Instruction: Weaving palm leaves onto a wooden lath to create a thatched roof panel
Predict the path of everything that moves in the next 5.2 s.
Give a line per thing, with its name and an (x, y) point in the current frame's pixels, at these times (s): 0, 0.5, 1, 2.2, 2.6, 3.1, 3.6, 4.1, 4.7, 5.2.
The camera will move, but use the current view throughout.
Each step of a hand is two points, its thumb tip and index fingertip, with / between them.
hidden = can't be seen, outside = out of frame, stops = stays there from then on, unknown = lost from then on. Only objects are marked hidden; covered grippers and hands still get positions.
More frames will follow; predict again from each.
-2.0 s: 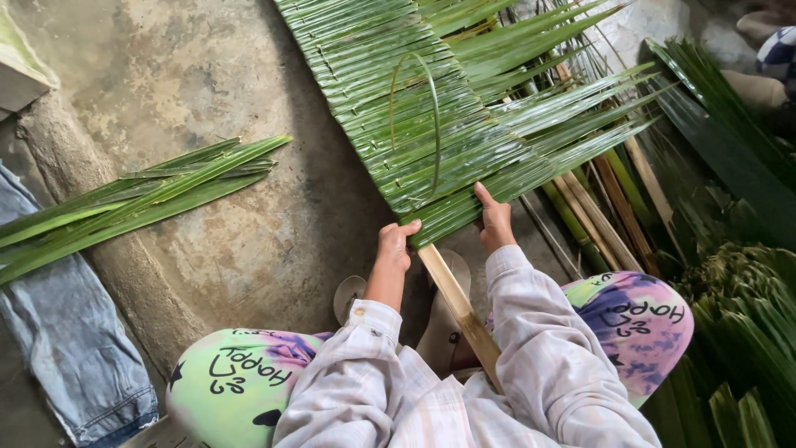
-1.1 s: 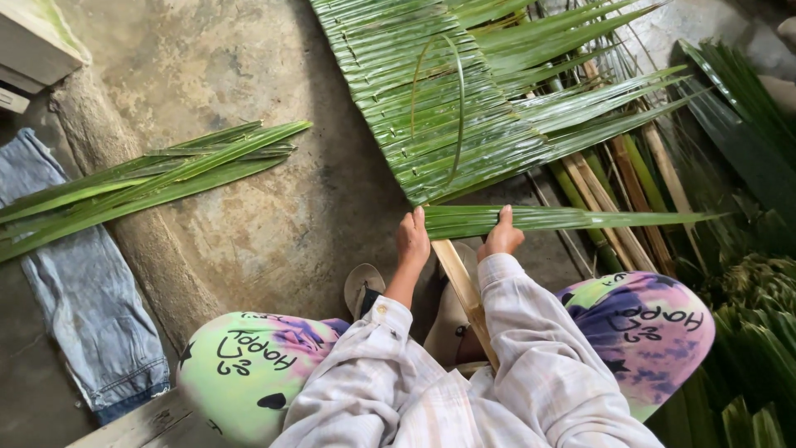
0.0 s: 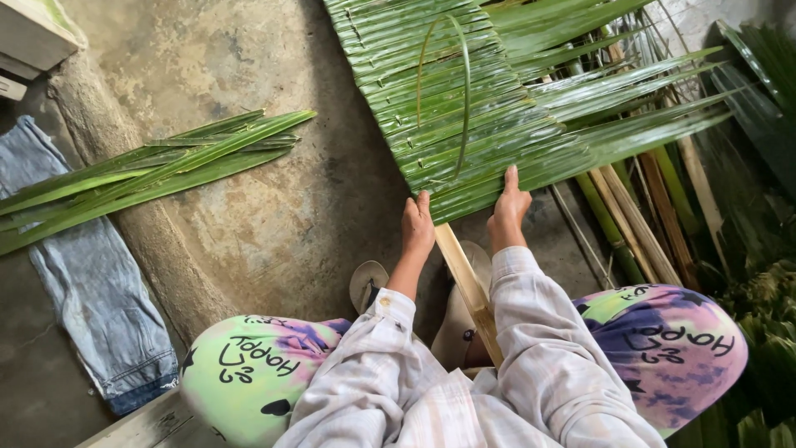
palm thatch panel on wooden lath: (450, 100) (452, 103) (455, 99) (468, 75) (456, 77) (456, 83) (452, 78) (445, 78) (443, 92) (503, 86)
green palm leaf: (560, 168) (557, 169) (559, 169) (555, 170) (546, 167) (549, 163) (560, 177) (554, 175) (527, 175) (547, 180)
thin green stitching strip: (463, 44) (463, 44) (463, 44) (470, 161) (484, 194) (495, 234) (488, 150) (488, 150) (483, 206) (582, 156)
left hand: (422, 191)/(423, 202) (433, 198)/(425, 204) (413, 172)/(403, 173) (423, 158)/(423, 156) (432, 180)/(430, 177) (438, 189)/(432, 188) (410, 195)/(410, 193) (429, 250)/(428, 243) (436, 236)/(443, 227) (446, 240)/(454, 237)
right hand: (514, 173)/(513, 187) (510, 171)/(513, 191) (452, 178)/(464, 189) (449, 178)/(459, 188) (447, 183)/(457, 191) (449, 184)/(457, 193) (449, 188)/(458, 197) (451, 185)/(460, 192) (429, 179)/(437, 190) (448, 185)/(455, 197)

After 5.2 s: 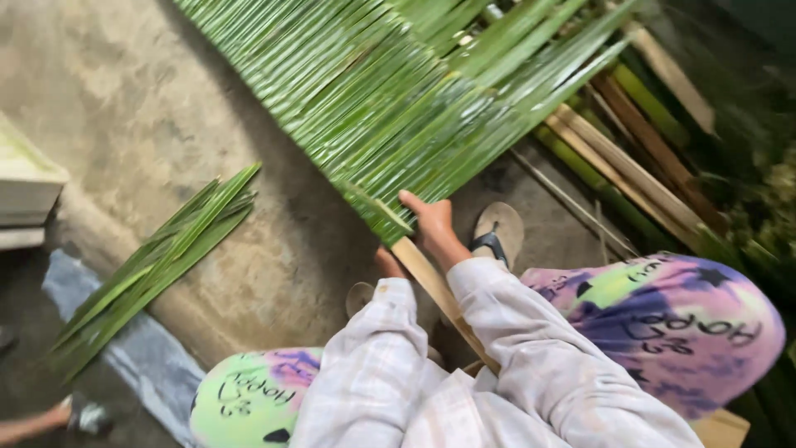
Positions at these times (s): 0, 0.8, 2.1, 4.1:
palm thatch panel on wooden lath: (361, 100) (360, 116) (363, 114) (338, 91)
green palm leaf: (498, 143) (486, 151) (494, 145) (505, 123)
thin green stitching strip: (378, 208) (325, 201) (325, 216) outside
left hand: (415, 242)/(422, 236) (367, 243)/(378, 242) (397, 228)/(401, 230) (382, 235)/(406, 206)
right hand: (394, 189)/(411, 194) (397, 197)/(413, 199) (409, 196)/(425, 196) (404, 201)/(413, 199)

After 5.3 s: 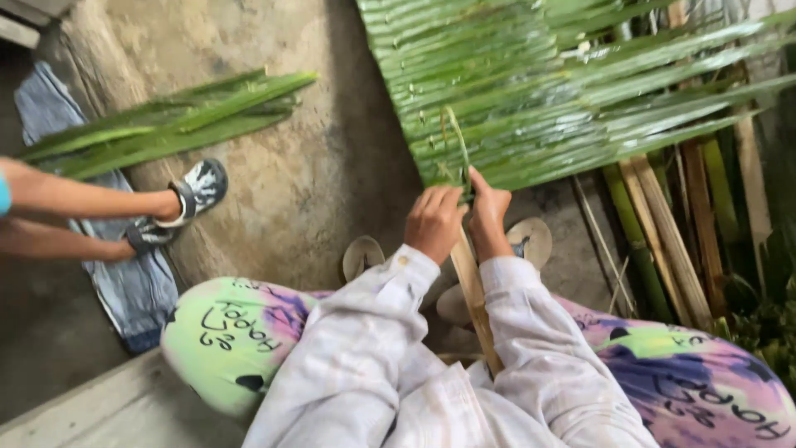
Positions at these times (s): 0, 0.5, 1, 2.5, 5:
palm thatch panel on wooden lath: (479, 77) (497, 105) (484, 75) (481, 58) (437, 19)
thin green stitching strip: (456, 131) (479, 158) (476, 63) (490, 93) (480, 105)
left hand: (461, 204)/(461, 191) (518, 252)/(510, 248) (477, 166)/(484, 167) (493, 265)/(479, 217) (278, 215)/(272, 185)
right hand: (465, 166)/(476, 170) (470, 166)/(477, 180) (467, 145)/(479, 159) (468, 153)/(477, 167) (660, 379)/(716, 379)

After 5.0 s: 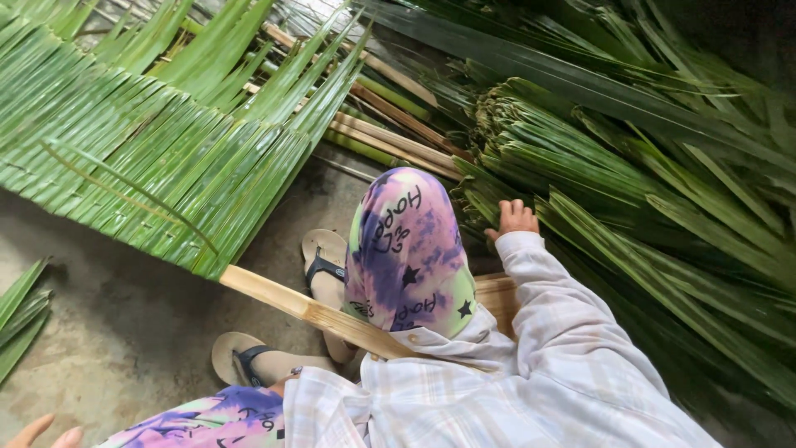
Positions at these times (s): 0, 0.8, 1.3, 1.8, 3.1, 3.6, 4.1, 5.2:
green palm leaf: hidden (501, 199) (502, 194) (526, 197) (549, 150) (432, 135) (120, 96) (198, 337)
left hand: (88, 422)/(61, 404) (69, 444)/(46, 427) outside/(44, 435) (70, 437)/(45, 428) (71, 434)/(51, 419) (49, 444)/(42, 430) outside (219, 288)/(202, 270)
right hand: (489, 234)/(502, 203) (504, 219)/(508, 196) (503, 217)/(513, 209) (518, 211)/(532, 192) (525, 158)/(534, 161) unknown

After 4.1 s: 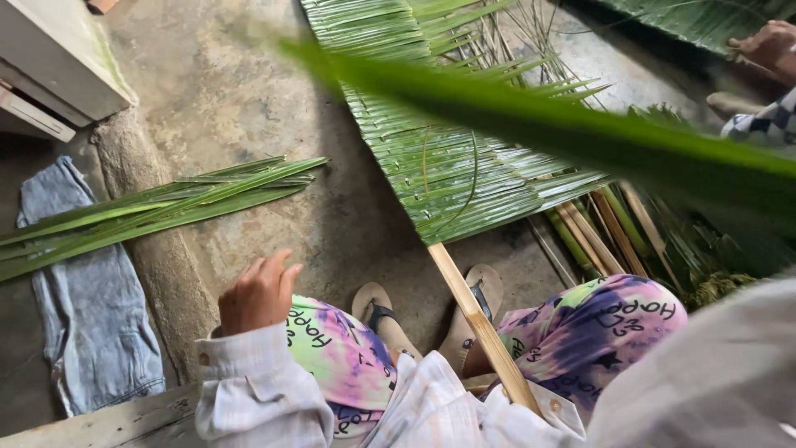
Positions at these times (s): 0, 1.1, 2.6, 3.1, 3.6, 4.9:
green palm leaf: (560, 124) (372, 274) (423, 244) (422, 251) stops
left hand: (300, 267)/(292, 255) (418, 255)/(418, 236) (425, 240)/(424, 229) (426, 242)/(425, 231) stops
right hand: outside/(781, 199) (433, 285)/(434, 279) (445, 238)/(452, 237) (444, 244)/(448, 242) (445, 249)/(447, 249) (452, 240)/(459, 245)

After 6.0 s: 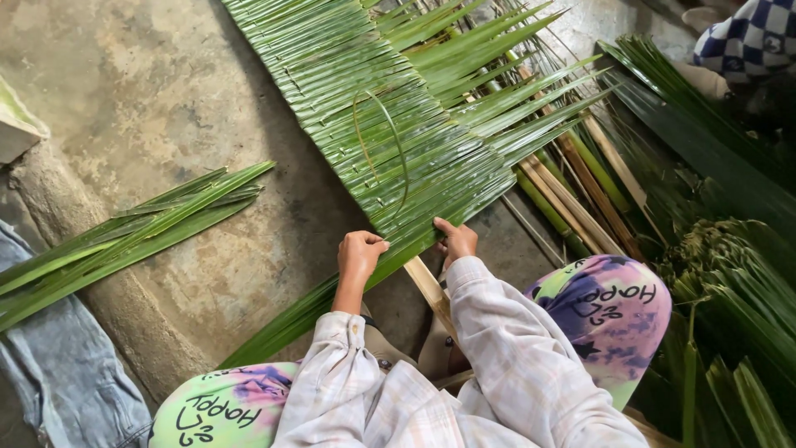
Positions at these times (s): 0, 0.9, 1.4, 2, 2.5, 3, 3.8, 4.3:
right hand: (434, 219)/(445, 221) (436, 214)/(447, 217) (437, 212)/(446, 216) (439, 212)/(448, 218) (414, 226)/(425, 233) stops

